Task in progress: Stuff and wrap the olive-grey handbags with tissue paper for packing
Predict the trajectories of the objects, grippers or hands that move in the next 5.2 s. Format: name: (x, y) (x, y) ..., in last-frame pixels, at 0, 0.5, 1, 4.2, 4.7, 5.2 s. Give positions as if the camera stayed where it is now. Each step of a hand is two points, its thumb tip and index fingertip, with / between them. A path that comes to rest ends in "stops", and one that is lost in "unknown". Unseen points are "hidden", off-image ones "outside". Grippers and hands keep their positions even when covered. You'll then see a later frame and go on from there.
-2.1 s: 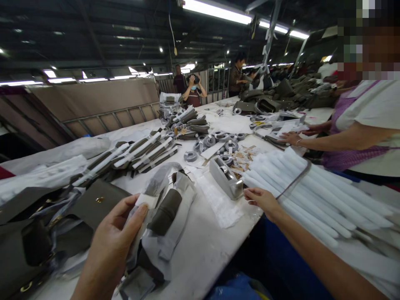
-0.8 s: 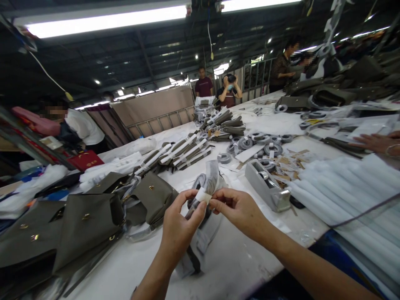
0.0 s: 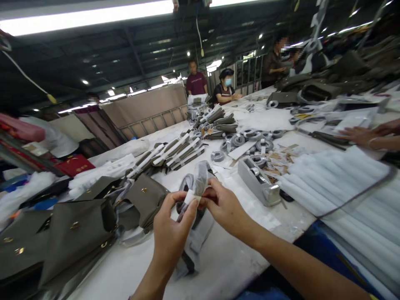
rolled olive-grey handbag wrapped in tissue: (194, 215) (191, 215) (189, 218) (142, 161) (138, 165) (138, 165)
olive-grey handbag with gold clasp: (144, 200) (144, 200) (144, 200) (144, 200) (148, 200) (150, 206)
left hand: (194, 201)/(188, 198) (188, 198)/(183, 197) (185, 197)/(182, 194) (137, 162)/(136, 162) (138, 200)/(143, 204) (135, 184)/(140, 189)
right hand: (201, 200)/(201, 193) (197, 197)/(197, 192) (192, 193)/(191, 184) unknown

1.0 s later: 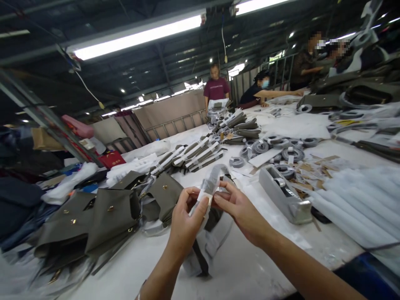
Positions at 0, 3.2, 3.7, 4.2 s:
rolled olive-grey handbag wrapped in tissue: (208, 218) (165, 160) (161, 164) (161, 164)
olive-grey handbag with gold clasp: (163, 197) (163, 197) (169, 196) (172, 202)
left hand: (206, 197)/(203, 194) (161, 161)/(160, 161) (160, 196)/(163, 200) (160, 180)/(163, 185)

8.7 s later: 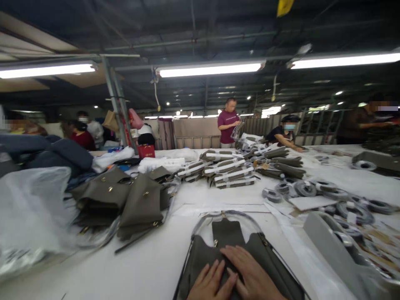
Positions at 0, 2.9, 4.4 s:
olive-grey handbag with gold clasp: (234, 267) (238, 277) (231, 268)
white tissue paper sheet: hidden (222, 228) (230, 273)
right hand: (231, 273)/(221, 253) (260, 233)/(246, 226) (237, 294)/(224, 264)

